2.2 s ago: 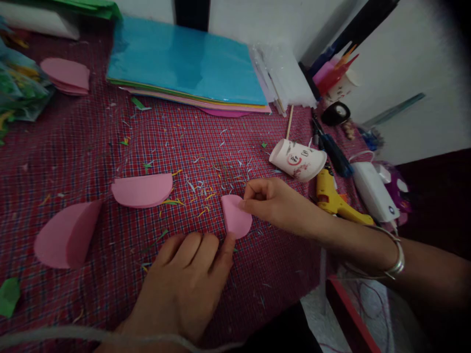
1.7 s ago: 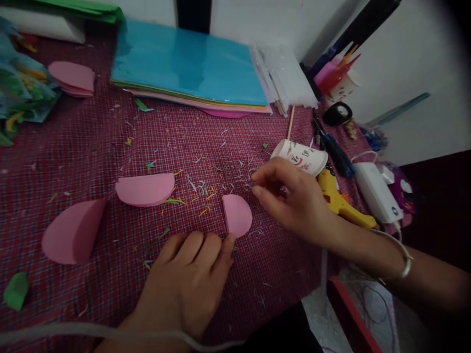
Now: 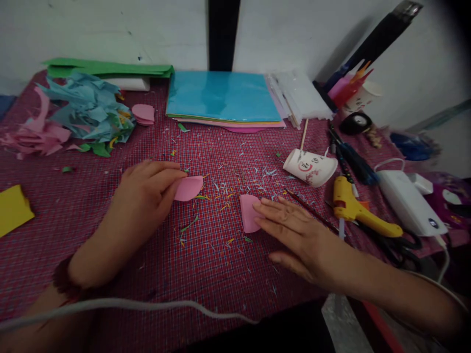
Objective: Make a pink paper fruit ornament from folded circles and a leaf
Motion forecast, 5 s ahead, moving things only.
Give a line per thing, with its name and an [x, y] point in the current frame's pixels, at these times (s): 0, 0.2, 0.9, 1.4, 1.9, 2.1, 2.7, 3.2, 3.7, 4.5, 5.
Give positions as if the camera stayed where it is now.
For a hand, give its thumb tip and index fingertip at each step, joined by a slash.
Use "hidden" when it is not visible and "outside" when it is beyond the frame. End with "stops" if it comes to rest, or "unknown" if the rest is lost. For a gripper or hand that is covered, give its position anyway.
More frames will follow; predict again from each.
yellow hot glue gun: [352, 204] [352, 204] [352, 204] [347, 202] [387, 221] [309, 215] [317, 217] [388, 201] [351, 201] [353, 204] [353, 204]
folded pink paper circle: [197, 209] [209, 209] [290, 272] [282, 337] [262, 262] [260, 255] [268, 266] [219, 271] [165, 269] stops
folded pink paper circle: hidden hidden [141, 209] [141, 209] [141, 209] [141, 209] [141, 209] [141, 209] [146, 204] [191, 331] [194, 345]
left hand: [182, 182]/[188, 180] [198, 203]/[204, 193] [284, 268]/[273, 278] [273, 324]/[276, 340] [254, 269]/[267, 260] [255, 264]/[262, 253] [258, 266]/[256, 262] [215, 285]/[211, 292] [147, 223]/[132, 231] outside outside
right hand: [271, 249]/[252, 221] [279, 230]/[260, 214] [330, 261]/[321, 254] [351, 216]/[349, 201] [372, 240]/[345, 228] [306, 234]/[302, 236] [314, 240]/[295, 221] [364, 218]/[377, 210] [349, 213]/[355, 196] unknown

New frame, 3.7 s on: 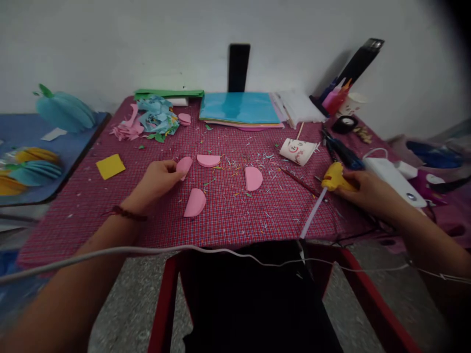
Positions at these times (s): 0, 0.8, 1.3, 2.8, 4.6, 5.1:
folded pink paper circle: [184, 167] [212, 204] [213, 207] [174, 206] [175, 200] [175, 200]
left hand: [187, 171]/[178, 176] [191, 221]/[200, 219] [196, 230]/[199, 237] [176, 211]/[170, 203] [135, 148]/[142, 144] [163, 140]/[165, 143]
right hand: [330, 185]/[340, 176] [235, 220]/[223, 213] [224, 217]/[228, 217] [215, 164]/[210, 157] [350, 145]/[342, 170] [289, 156]/[289, 173]

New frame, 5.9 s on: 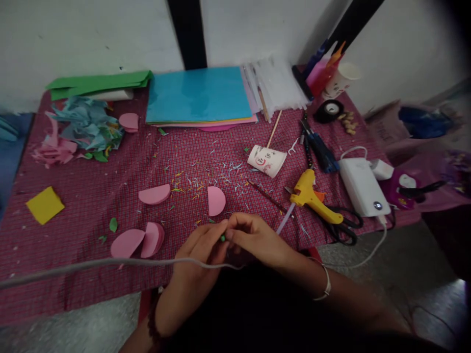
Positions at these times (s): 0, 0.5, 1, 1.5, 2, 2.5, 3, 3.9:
small green paper stem piece: [222, 238] [204, 233] [209, 233] [214, 234] [217, 232] [216, 234] [218, 230] [206, 185]
left hand: [221, 242]/[230, 226] [211, 235]/[212, 226] [212, 236]/[218, 224] [213, 237]/[221, 225] [216, 236]/[218, 230] [217, 219]/[221, 222] [222, 233]/[221, 228] [219, 223]/[220, 210]
right hand: [222, 234]/[227, 237] [219, 231]/[222, 233] [212, 232]/[211, 235] [215, 230]/[215, 234] [217, 232]/[220, 236] [219, 238]/[221, 238] [219, 234]/[222, 236] [217, 184]/[220, 186]

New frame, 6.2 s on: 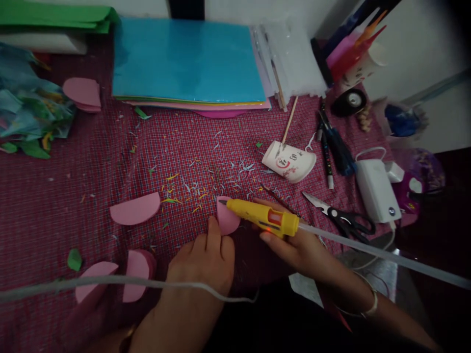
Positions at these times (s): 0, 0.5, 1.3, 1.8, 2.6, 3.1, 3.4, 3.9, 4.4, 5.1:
yellow hot glue gun: [265, 217] [263, 216] [263, 217] [265, 219] [299, 225] [287, 247] [270, 263] [246, 270] [245, 269] [253, 261]
left hand: [210, 251]/[218, 250] [221, 251]/[225, 256] [223, 250]/[229, 252] [220, 251]/[228, 256] [220, 198]/[217, 204] [222, 190]/[214, 198] [220, 192]/[214, 198] [221, 193]/[215, 199] [223, 196]/[215, 199] [222, 166]/[213, 181]
right hand: [260, 235]/[252, 203] [260, 231]/[251, 204] [260, 233]/[250, 209] [259, 235]/[250, 210] [296, 243]/[282, 243] [285, 268]/[273, 246] [274, 293]/[251, 258] [254, 299]/[231, 271] [253, 294]/[231, 266] [258, 290]/[238, 258]

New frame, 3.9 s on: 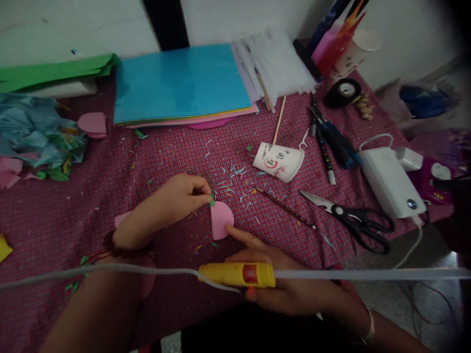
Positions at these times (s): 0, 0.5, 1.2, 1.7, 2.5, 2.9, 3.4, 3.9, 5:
yellow hot glue gun: [239, 275] [239, 273] [245, 264] [274, 221] [258, 225] [257, 224] [259, 223] [261, 225] [256, 222]
left hand: [212, 198]/[208, 204] [214, 200]/[207, 205] [208, 172]/[202, 187] [196, 217]/[194, 222] [219, 246]/[227, 243] [217, 247]/[226, 242] [200, 221]/[201, 211] [207, 200]/[209, 205] [209, 196]/[211, 203]
right hand: [244, 304]/[223, 275] [245, 300]/[223, 270] [248, 294]/[227, 261] [265, 238]/[255, 225] [255, 243]/[255, 201] [253, 241]/[252, 201] [253, 241]/[251, 201] [255, 244]/[252, 204] [252, 239]/[248, 204]

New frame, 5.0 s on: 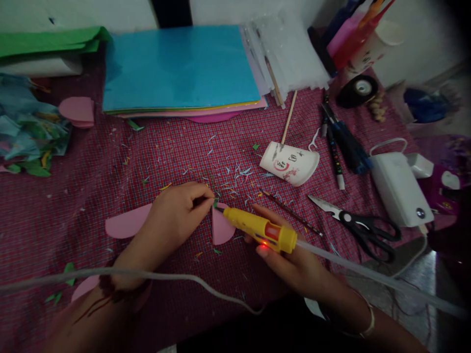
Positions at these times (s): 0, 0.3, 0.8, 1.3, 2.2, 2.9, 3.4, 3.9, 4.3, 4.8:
stack of folded pink paper circles: [223, 226] [223, 226] [223, 226] [223, 226] [223, 226] [226, 220] [235, 234] [240, 259] [269, 302] outside
yellow hot glue gun: [263, 229] [265, 231] [261, 229] [261, 229] [280, 227] [347, 259] [373, 257] [389, 205] [337, 202] hidden
small green paper stem piece: [216, 203] [215, 203] [215, 201] [215, 201] [214, 201] [225, 201] [245, 218] [253, 243] [288, 286] outside
left hand: [211, 199]/[213, 206] [211, 200]/[212, 207] [211, 200]/[212, 207] [210, 200]/[211, 206] [202, 185]/[202, 194] [226, 231]/[219, 241] [232, 247]/[223, 255] [245, 273]/[226, 270] [270, 333]/[257, 305] outside
right hand: [257, 248]/[254, 209] [259, 251]/[256, 210] [256, 247]/[252, 208] [255, 247]/[250, 210] [270, 244]/[265, 206] [308, 262]/[296, 250] [325, 258]/[320, 205] [375, 217]/[396, 171] [334, 209]/[340, 175] unknown

